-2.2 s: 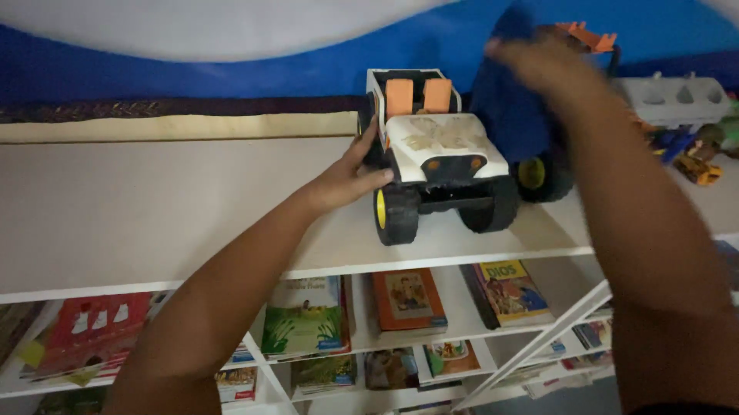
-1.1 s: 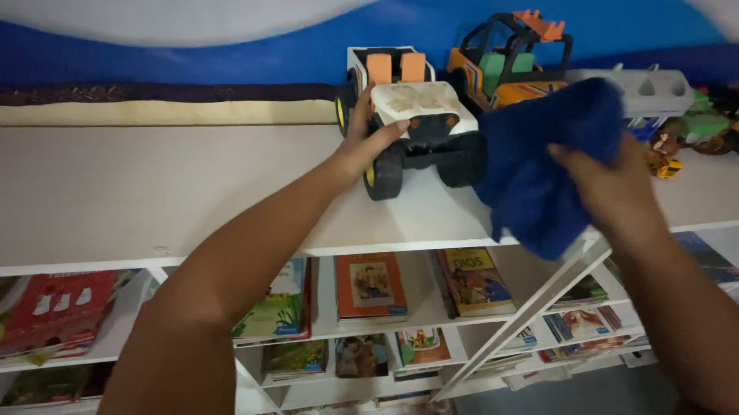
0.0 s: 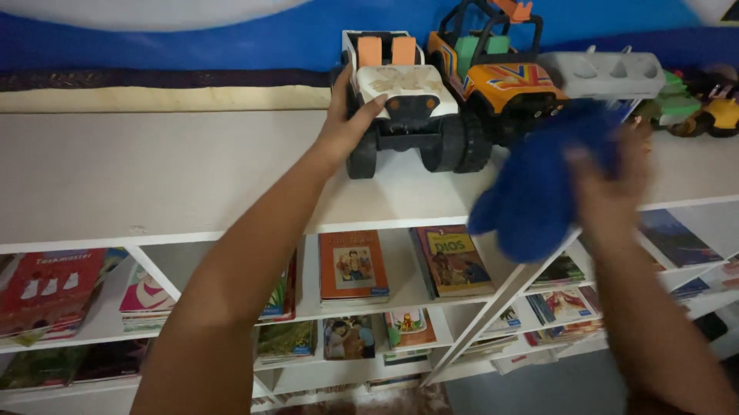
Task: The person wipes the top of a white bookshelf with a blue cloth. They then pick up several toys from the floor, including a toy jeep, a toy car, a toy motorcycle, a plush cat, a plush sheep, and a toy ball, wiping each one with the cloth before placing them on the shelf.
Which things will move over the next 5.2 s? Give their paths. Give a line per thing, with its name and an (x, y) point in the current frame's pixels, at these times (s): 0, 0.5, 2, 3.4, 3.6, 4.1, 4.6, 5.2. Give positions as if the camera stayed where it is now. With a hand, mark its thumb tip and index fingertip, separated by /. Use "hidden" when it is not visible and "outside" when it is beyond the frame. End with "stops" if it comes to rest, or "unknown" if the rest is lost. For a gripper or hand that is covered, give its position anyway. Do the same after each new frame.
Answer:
blue cloth: (543, 179) (552, 172) outside outside outside outside outside outside
white toy jeep: (397, 99) (387, 96) (397, 138) hidden hidden hidden hidden hidden
left hand: (381, 104)/(353, 67) (371, 175)/(326, 105) outside/(448, 391) outside outside outside outside outside
right hand: (592, 154)/(616, 125) (554, 160)/(597, 131) outside outside outside outside outside outside

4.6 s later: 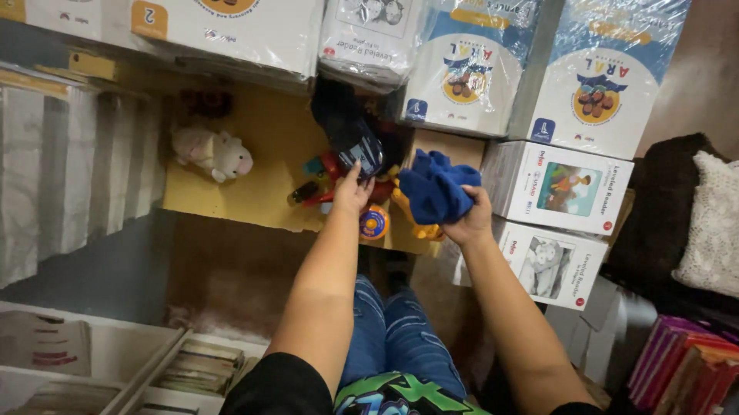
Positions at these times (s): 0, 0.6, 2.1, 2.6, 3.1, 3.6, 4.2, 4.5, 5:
blue cloth: (436, 188) (394, 188) (396, 189) (347, 393) outside outside outside outside outside
dark blue toy car: (349, 133) (369, 192) (372, 310) outside outside outside outside outside outside
left hand: (359, 159)/(353, 167) (392, 212)/(386, 194) (402, 348)/(374, 329) outside outside outside outside outside outside
right hand: (467, 181)/(461, 189) (374, 232)/(375, 195) (364, 253)/(348, 212) (368, 389)/(329, 378) outside outside outside unknown

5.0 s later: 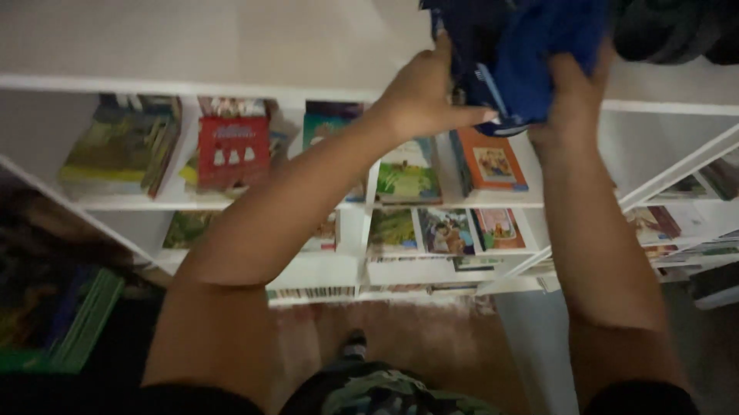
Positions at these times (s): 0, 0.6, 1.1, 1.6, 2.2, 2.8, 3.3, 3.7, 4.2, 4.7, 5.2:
blue cloth: (545, 58) (500, 14) (530, 34) (520, 61) (541, 66) (585, 82) (493, 253) (422, 297) (462, 375) outside outside
dark blue toy car: (479, 58) (452, 21) outside outside outside outside hidden hidden hidden hidden hidden
left hand: (482, 112)/(452, 36) (459, 78)/(437, 26) (455, 51)/outside (465, 32)/outside (475, 20)/outside (472, 35)/outside (484, 219)/(493, 186) (441, 299)/(440, 288) (445, 387)/(453, 372) outside outside
right hand: (555, 63)/(590, 23) (519, 9)/outside (548, 55)/outside (528, 74)/(539, 18) (552, 78)/(564, 20) (606, 90)/(613, 63) (550, 253)/(520, 234) (458, 291)/(453, 275) (466, 378)/(495, 385) outside outside

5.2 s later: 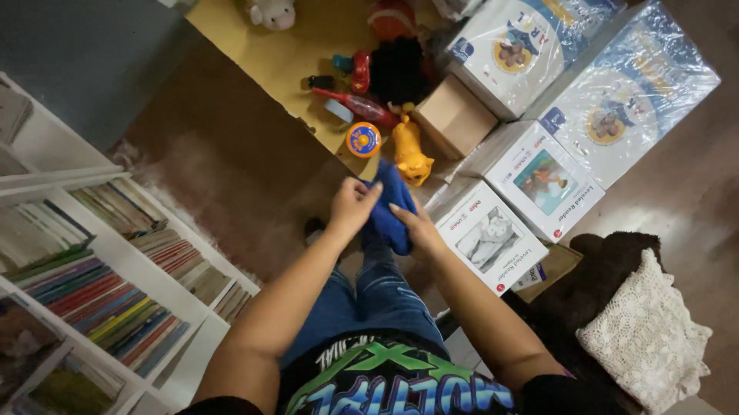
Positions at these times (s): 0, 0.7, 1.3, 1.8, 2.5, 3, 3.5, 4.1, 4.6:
blue cloth: (391, 207) (505, 166) (502, 160) (433, 166) (385, 175) (414, 169) (373, 176) (340, 167) (235, 249)
orange toy cat: (409, 151) (421, 144) (427, 150) (408, 198) (376, 226) (378, 223) (358, 236) (293, 276) (208, 311)
left hand: (378, 187)/(364, 192) (423, 143)/(416, 157) (437, 150)/(419, 154) (419, 195)/(397, 181) (392, 230)/(372, 211) (378, 239)/(361, 215) (342, 217)/(361, 228) (321, 310)/(282, 267) (228, 331)/(192, 309)
right hand: (388, 205)/(401, 188) (527, 184)/(528, 170) (522, 166)/(532, 155) (433, 168)/(445, 150) (390, 189)/(405, 167) (420, 164)/(428, 155) (377, 173)/(394, 145) (336, 161)/(341, 153) (221, 263)/(205, 234)

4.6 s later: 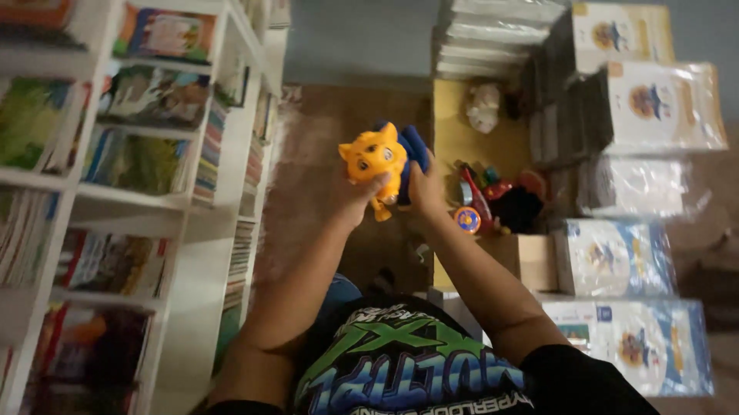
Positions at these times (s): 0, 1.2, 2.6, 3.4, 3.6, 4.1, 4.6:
blue cloth: (412, 156) (191, 118) (130, 213) (86, 275) (125, 240) (116, 213) (119, 227)
orange toy cat: (376, 165) (155, 206) (21, 235) (16, 337) outside outside (41, 237)
left hand: (390, 179)/(373, 155) (188, 214)/(117, 175) (11, 276)/(9, 252) (24, 309)/outside (26, 322)/outside outside (58, 274)/outside
right hand: (401, 153)/(407, 134) (185, 115)/(195, 117) (111, 225)/(118, 167) (121, 289)/(43, 271) (147, 252)/(122, 245) (80, 182)/(51, 224) (109, 267)/(12, 220)

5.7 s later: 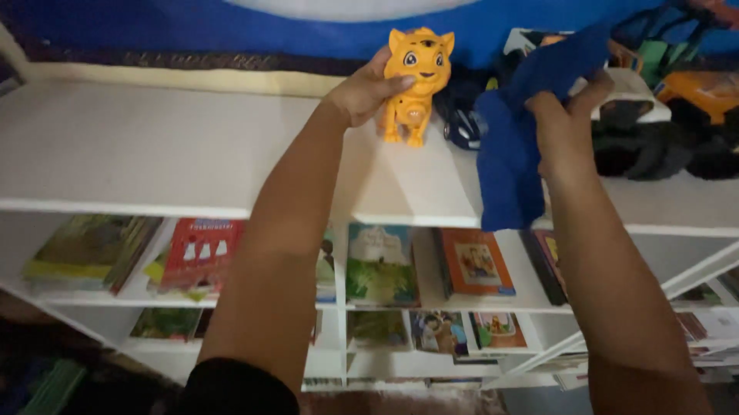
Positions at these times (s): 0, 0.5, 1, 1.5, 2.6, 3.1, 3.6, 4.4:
blue cloth: (522, 127) (498, 132) (488, 127) (508, 113) (460, 350) outside outside outside
orange toy cat: (413, 86) (421, 87) (432, 86) (425, 90) hidden hidden hidden hidden
left hand: (409, 87)/(411, 54) (411, 129)/(415, 63) (422, 127)/(423, 89) (415, 131)/(426, 86) (446, 370)/(467, 337) outside outside outside
right hand: (540, 104)/(593, 72) (499, 101)/(513, 59) (469, 88)/(465, 64) (537, 80)/(549, 45) (489, 396)/(483, 382) outside outside outside

